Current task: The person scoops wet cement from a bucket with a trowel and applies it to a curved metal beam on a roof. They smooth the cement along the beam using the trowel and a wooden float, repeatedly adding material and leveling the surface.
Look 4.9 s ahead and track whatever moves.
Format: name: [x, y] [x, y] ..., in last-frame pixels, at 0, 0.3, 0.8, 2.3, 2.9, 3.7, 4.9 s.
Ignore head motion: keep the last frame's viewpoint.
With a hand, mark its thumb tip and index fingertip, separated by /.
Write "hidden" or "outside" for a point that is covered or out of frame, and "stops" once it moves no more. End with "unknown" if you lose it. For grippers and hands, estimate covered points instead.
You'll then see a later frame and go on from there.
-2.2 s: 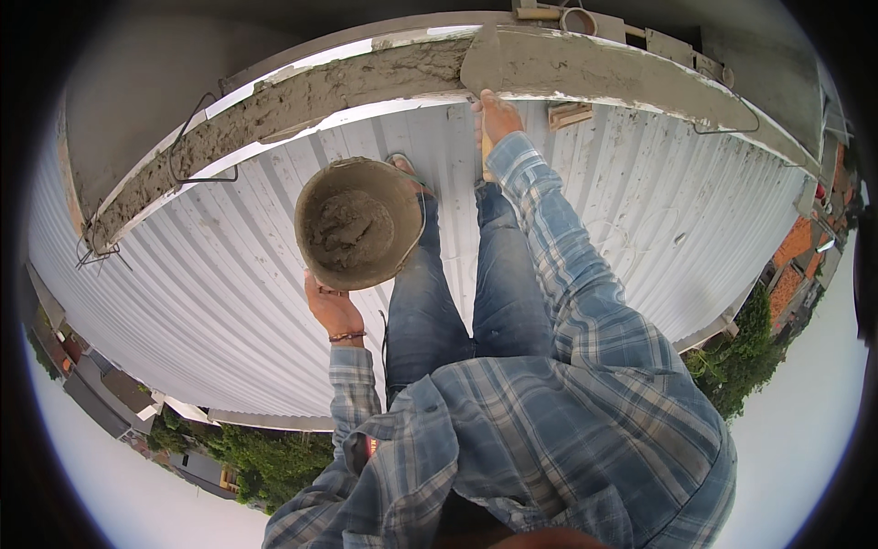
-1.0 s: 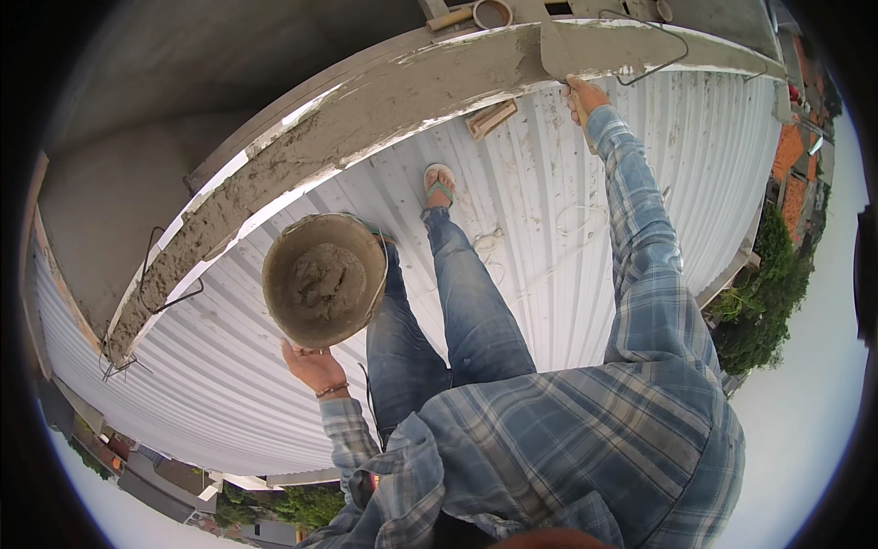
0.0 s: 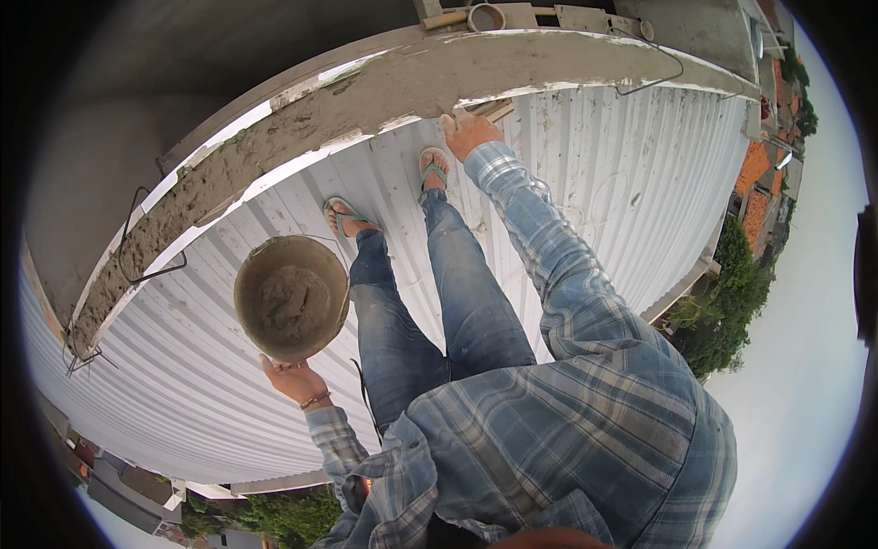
round cement bucket: [291, 298] [295, 290] [291, 289] [256, 305] [262, 306] [295, 333] [307, 349]
wooden-handled steel trowel: [438, 99] [594, 86] [364, 123] [290, 251] [325, 123] [300, 126] [310, 107]
left hand: [260, 358]/[275, 339] [255, 361]/[278, 349] [255, 352]/[264, 340] [241, 342]/[249, 364] [248, 346]/[256, 371] [294, 371]/[295, 379] [317, 383]/[316, 382]
right hand: [450, 119]/[461, 118] [588, 96]/[592, 105] [368, 141]/[370, 162] [344, 282]/[339, 260] [336, 140]/[343, 155] [323, 144]/[325, 127] [332, 121]/[334, 103]

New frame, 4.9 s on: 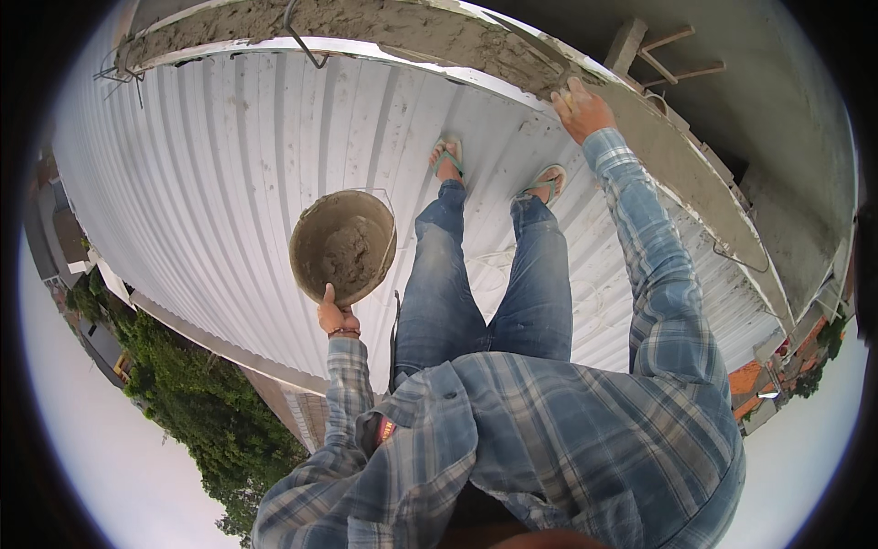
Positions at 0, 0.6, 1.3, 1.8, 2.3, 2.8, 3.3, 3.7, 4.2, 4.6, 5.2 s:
round cement bucket: [343, 247] [350, 242] [344, 242] [345, 237] [336, 235] [338, 230] stops
wooden-handled steel trowel: [545, 69] [539, 90] [524, 92] [483, 67] [547, 94] [601, 129] [568, 121] [570, 106] [550, 94] [595, 98] [606, 137]
left hand: [329, 284]/[325, 281] [332, 280]/[333, 280] [330, 278]/[330, 277] [328, 275]/[328, 273] [319, 270]/[318, 269] [320, 269]/[318, 264] [323, 265]/[323, 262] [325, 264]/[322, 260] [326, 267]/[323, 265] [323, 267]/[322, 266] [324, 261]/[324, 258]
right hand: [552, 97]/[562, 85] [546, 118]/[556, 106] [531, 124]/[540, 112] [488, 104]/[503, 105] [549, 124]/[558, 128] [591, 152]/[599, 158] [548, 155]/[555, 154] [576, 140]/[589, 125] [566, 128]/[575, 113] [587, 116]/[574, 123] [599, 161]/[605, 162]

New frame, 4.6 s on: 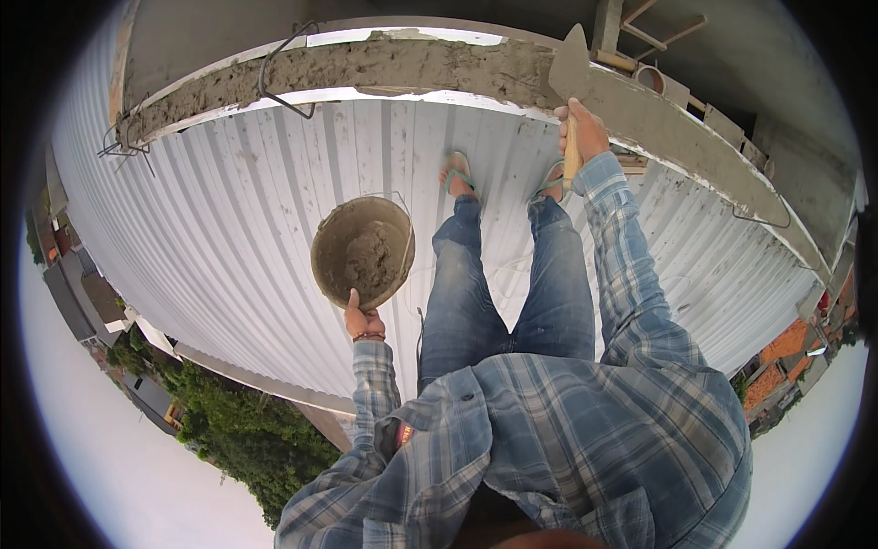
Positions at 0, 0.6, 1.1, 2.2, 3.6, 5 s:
wooden-handled steel trowel: [571, 84] [594, 119] [601, 117] [522, 87] [569, 85] [591, 85]
right hand: [566, 102]/[557, 112] [592, 144]/[600, 144] [585, 143]/[595, 136] [535, 121]/[543, 110] [573, 119]/[581, 114] [600, 118]/[610, 109]

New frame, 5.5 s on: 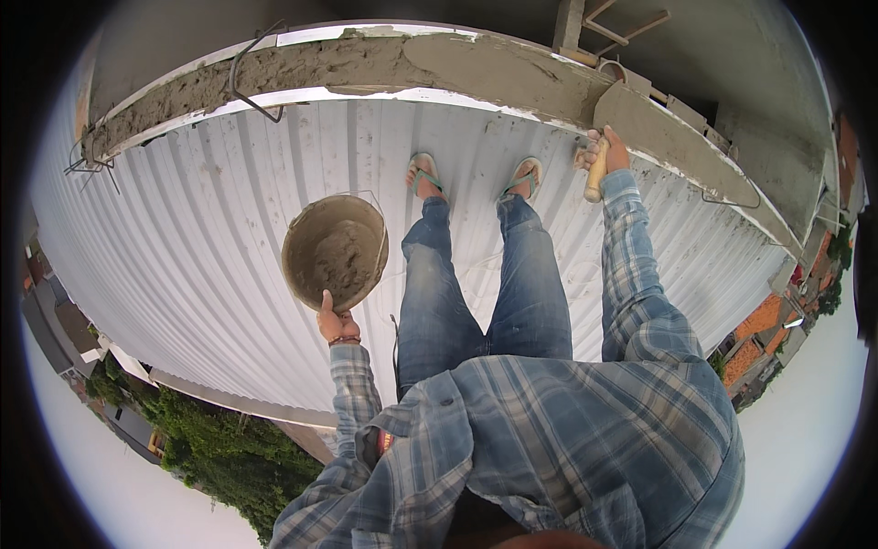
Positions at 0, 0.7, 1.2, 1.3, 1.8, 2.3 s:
round cement bucket: [335, 253] [331, 256] [334, 245] [329, 247] [319, 242] [314, 232]
wooden-handled steel trowel: [612, 118] [606, 138] [367, 94] [408, 95] [663, 152] [390, 90]
left hand: [323, 293]/[322, 291] [319, 291]/[319, 290] [319, 284]/[317, 280] [316, 287]/[314, 283] [303, 288]/[298, 283] [286, 276]/[280, 267]
right hand: [600, 122]/[583, 131] [599, 154]/[597, 162] [384, 122]/[390, 131] [427, 131]/[436, 135] [645, 162]/[632, 167] [380, 117]/[380, 130]

